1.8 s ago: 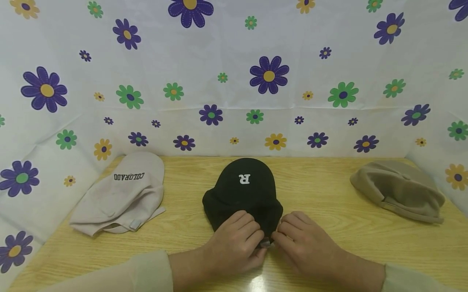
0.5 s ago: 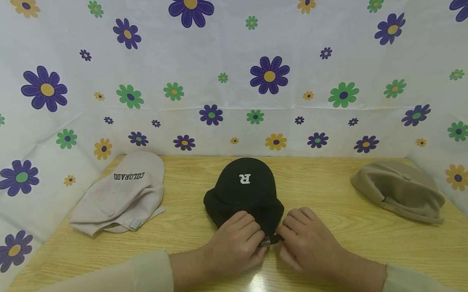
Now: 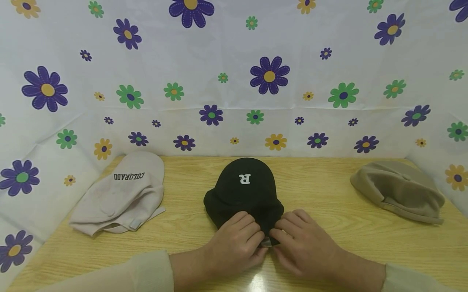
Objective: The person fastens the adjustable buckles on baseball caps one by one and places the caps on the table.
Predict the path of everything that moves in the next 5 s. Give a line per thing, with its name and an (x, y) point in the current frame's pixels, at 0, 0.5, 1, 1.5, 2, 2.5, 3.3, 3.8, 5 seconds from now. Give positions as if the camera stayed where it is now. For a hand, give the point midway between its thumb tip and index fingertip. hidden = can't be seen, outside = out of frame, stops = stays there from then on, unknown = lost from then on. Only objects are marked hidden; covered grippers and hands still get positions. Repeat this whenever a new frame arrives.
right hand: (263, 235) (261, 235) (263, 235) (263, 236) (263, 237) (265, 237) (267, 236) (269, 236) (275, 234)

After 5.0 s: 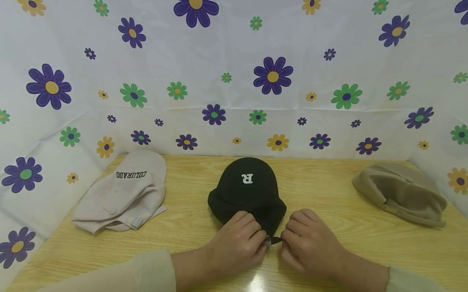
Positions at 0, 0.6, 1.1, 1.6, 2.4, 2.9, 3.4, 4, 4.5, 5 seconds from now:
right hand: (277, 234) (265, 233) stops

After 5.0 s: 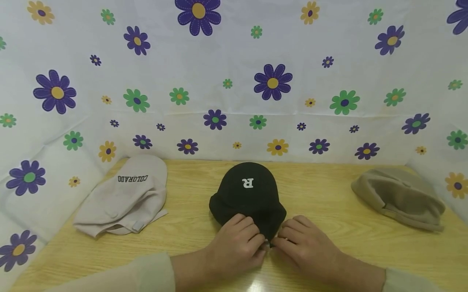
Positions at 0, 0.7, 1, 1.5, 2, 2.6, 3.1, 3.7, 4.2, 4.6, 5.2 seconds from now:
black baseball cap with white R: (248, 202) (249, 203) (250, 203) (251, 203) (252, 204) (253, 206) (256, 209) stops
left hand: (253, 236) (252, 236) (251, 235) (250, 234) (251, 231) (255, 234) (259, 237) (260, 237) (261, 236) (258, 243) (244, 246)
right hand: (263, 238) (271, 239) (274, 240) (280, 241) (280, 242) (264, 239) (266, 239) (265, 242) (267, 238) (264, 239) (262, 235)

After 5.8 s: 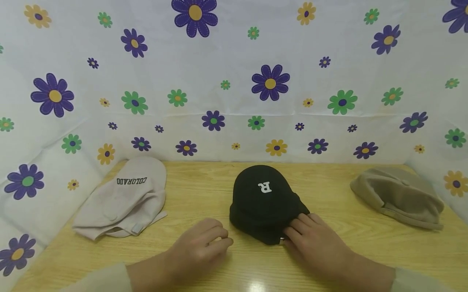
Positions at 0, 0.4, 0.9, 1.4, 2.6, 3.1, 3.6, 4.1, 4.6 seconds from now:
black baseball cap with white R: (267, 205) (278, 202) (293, 200) (310, 197) (339, 193) (342, 192) stops
pale pink COLORADO baseball cap: (125, 200) (125, 200) (125, 200) (125, 200) (125, 200) (126, 200) (135, 198) (141, 199) (154, 201)
left hand: (222, 237) (212, 233) (203, 228) (190, 225) (133, 213) (109, 212) (118, 212) (127, 212) (144, 212)
right hand: (274, 232) (284, 228) (300, 226) (317, 222) (347, 216) (353, 214) (352, 217) (344, 220) (336, 226)

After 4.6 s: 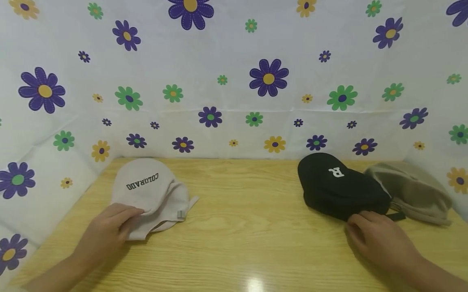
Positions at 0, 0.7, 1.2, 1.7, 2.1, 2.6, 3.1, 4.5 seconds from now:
pale pink COLORADO baseball cap: (148, 200) (162, 201) (177, 200) (192, 200) (200, 200) (212, 202) (224, 204) (255, 206)
left hand: (140, 210) (155, 213) (170, 212) (183, 211) (190, 212) (201, 215) (211, 218) (242, 213)
right hand: (334, 224) (327, 225) (316, 226) (305, 225) (299, 225) (293, 226) (282, 227) (264, 231)

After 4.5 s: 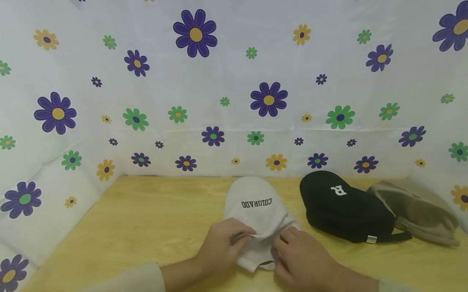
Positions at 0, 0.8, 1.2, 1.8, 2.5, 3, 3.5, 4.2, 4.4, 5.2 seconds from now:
pale pink COLORADO baseball cap: (257, 222) (257, 222) (256, 221) (252, 221) (251, 223) (249, 223) stops
left hand: (245, 231) (264, 267) (261, 261) (248, 263) (235, 261) outside (256, 280) (247, 258) stops

